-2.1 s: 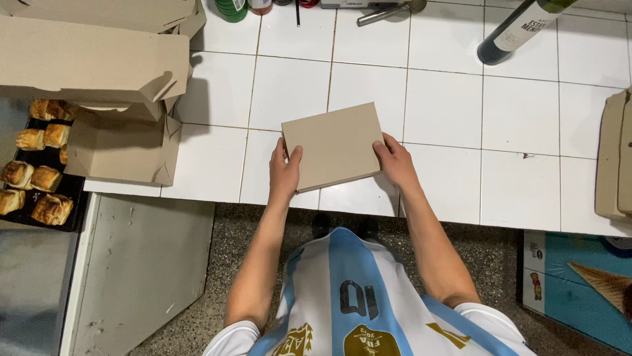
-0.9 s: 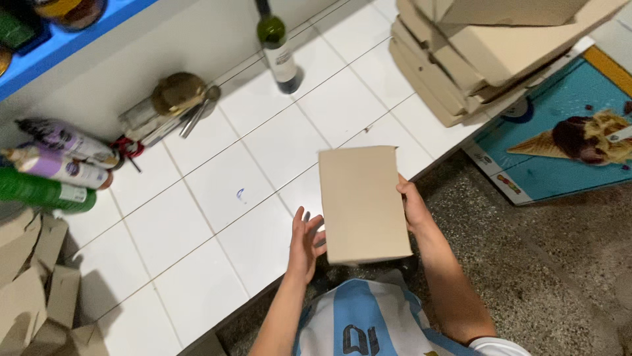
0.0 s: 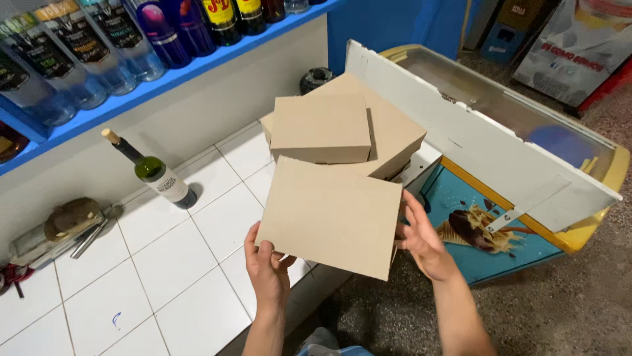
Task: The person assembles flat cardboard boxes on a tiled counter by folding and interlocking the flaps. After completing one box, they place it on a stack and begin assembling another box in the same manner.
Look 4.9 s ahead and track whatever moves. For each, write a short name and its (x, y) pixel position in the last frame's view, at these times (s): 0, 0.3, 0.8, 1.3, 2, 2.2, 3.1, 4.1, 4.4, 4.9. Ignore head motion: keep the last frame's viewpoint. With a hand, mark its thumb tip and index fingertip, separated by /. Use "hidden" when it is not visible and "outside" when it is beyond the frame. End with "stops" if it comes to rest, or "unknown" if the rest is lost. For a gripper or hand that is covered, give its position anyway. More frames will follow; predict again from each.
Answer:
closed brown cardboard box: (331, 218) (340, 128) (330, 124) (332, 132) (330, 108) stops
left hand: (267, 241)/(261, 226) (285, 159)/(278, 149) (280, 127)/(269, 120) (278, 125)/(268, 118) (307, 312)/(310, 317) outside outside outside outside outside
right hand: (409, 238)/(404, 192) (409, 108)/(399, 93) (376, 95)/(368, 90) (381, 98)/(376, 95) (358, 269)/(361, 284) (314, 351)/(334, 354) outside outside outside outside

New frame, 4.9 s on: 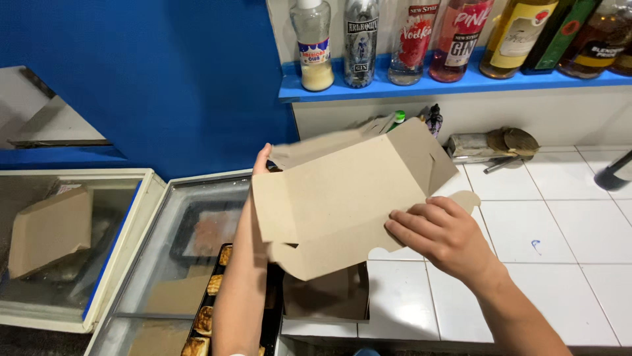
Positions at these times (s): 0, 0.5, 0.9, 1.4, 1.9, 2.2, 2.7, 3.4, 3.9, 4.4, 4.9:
unfolded brown cardboard box blank: (341, 178) (354, 178) (404, 202) (485, 255) (484, 263) (487, 259) (491, 264) (473, 266) (493, 266) (479, 267) (477, 260)
left hand: (284, 149)/(276, 146) (305, 169)/(269, 150) (367, 212)/(335, 180) (473, 265)/(441, 239) (478, 254)/(458, 239) (494, 253)/(464, 235) (570, 304)/(548, 283) (590, 291)/(557, 275) outside/(610, 339) (620, 350)/(614, 345) (616, 347)/(615, 334)
right hand: (394, 229)/(389, 226) (443, 257)/(444, 257) (588, 315)/(590, 307) outside outside (589, 352)/(594, 351) (627, 307)/(618, 301) (562, 238)/(556, 236) (599, 252)/(592, 250) (626, 351)/(602, 327) (613, 346)/(598, 323)

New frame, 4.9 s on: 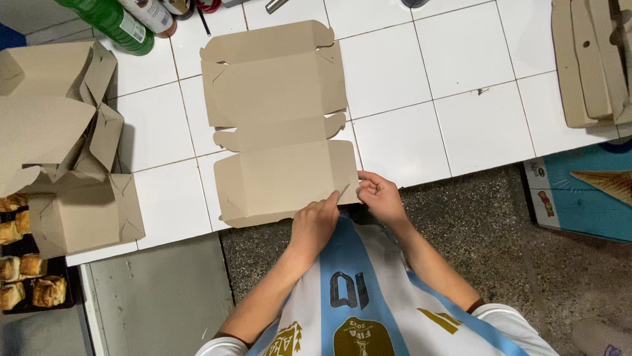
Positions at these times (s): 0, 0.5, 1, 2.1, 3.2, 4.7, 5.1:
unfolded brown cardboard box blank: (280, 129) (278, 127) (280, 126) (277, 122) (276, 120) (269, 119) (266, 113)
left hand: (333, 207)/(337, 195) (338, 191)/(333, 197) (338, 188)/(334, 194) (335, 188)/(332, 194) (334, 182)/(332, 189) (332, 186)/(329, 178) (319, 184)/(318, 188)
right hand: (360, 193)/(357, 174) (357, 190)/(356, 172) (360, 188)/(359, 170) (355, 186)/(356, 169) (355, 187)/(352, 165) (336, 175)/(333, 173) (328, 170)/(326, 162)

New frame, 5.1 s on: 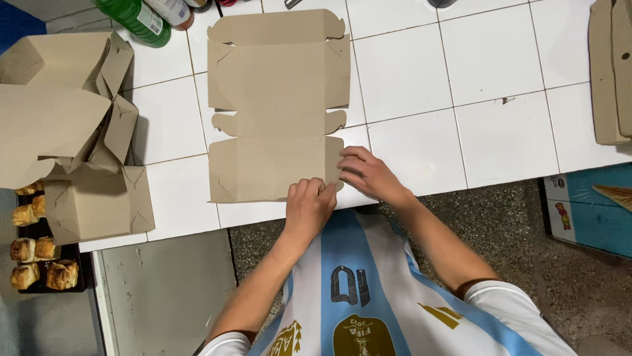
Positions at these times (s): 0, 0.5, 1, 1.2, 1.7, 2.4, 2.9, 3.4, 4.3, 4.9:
unfolded brown cardboard box blank: (279, 114) (274, 111) (268, 111) (266, 113) (267, 112) (265, 107) (263, 103) stops
left hand: (330, 189)/(329, 193) (319, 189)/(317, 197) (310, 192)/(308, 196) (311, 191)/(309, 197) (312, 191)/(310, 193) (311, 190)/(309, 185) (316, 192)/(299, 185) (312, 194)/(302, 196) (310, 179)/(307, 186) (307, 179)/(305, 186)
right hand: (340, 175)/(338, 166) (331, 191)/(331, 188) (331, 190)/(331, 188) (324, 195)/(319, 186) (324, 189)/(318, 184) (318, 178)/(322, 170) (319, 178)/(314, 168) (317, 166)/(309, 156) (320, 175)/(317, 173) (321, 175)/(314, 172)

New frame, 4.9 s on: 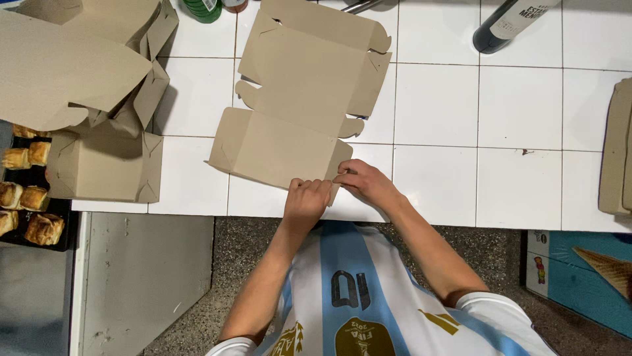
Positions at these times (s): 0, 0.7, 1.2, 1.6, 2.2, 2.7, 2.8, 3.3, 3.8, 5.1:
left hand: (328, 185)/(325, 192) (327, 187)/(324, 193) (328, 187)/(326, 192) (334, 188)/(330, 191) (333, 187)/(330, 188) (334, 184)/(333, 188) (334, 184)/(333, 189) (335, 187)/(334, 193) (329, 193)/(329, 190) (318, 185)/(320, 174)
right hand: (341, 184)/(336, 180) (339, 186)/(334, 184) (343, 191)/(337, 188) (345, 192)/(341, 188) (342, 188)/(340, 187) (346, 188)/(344, 185) (346, 188)/(344, 185) (348, 188)/(352, 186) (350, 179)/(353, 178) (330, 202)/(346, 178)

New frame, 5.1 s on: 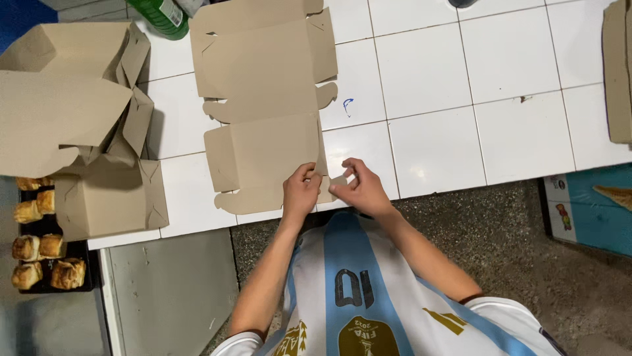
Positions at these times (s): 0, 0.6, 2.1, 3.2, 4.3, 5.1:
unfolded brown cardboard box blank: (270, 104) (271, 103) (257, 103) (257, 103) (258, 112) (249, 110)
left hand: (317, 177)/(318, 166) (320, 175)/(323, 172) (316, 172)/(319, 150) (320, 166)/(323, 150) (227, 232)/(225, 218) (234, 191)/(232, 184)
right hand: (332, 191)/(344, 165) (338, 181)/(335, 169) (324, 168)/(331, 160) (319, 174)/(327, 153) (335, 171)/(338, 154) (247, 211)/(247, 210)

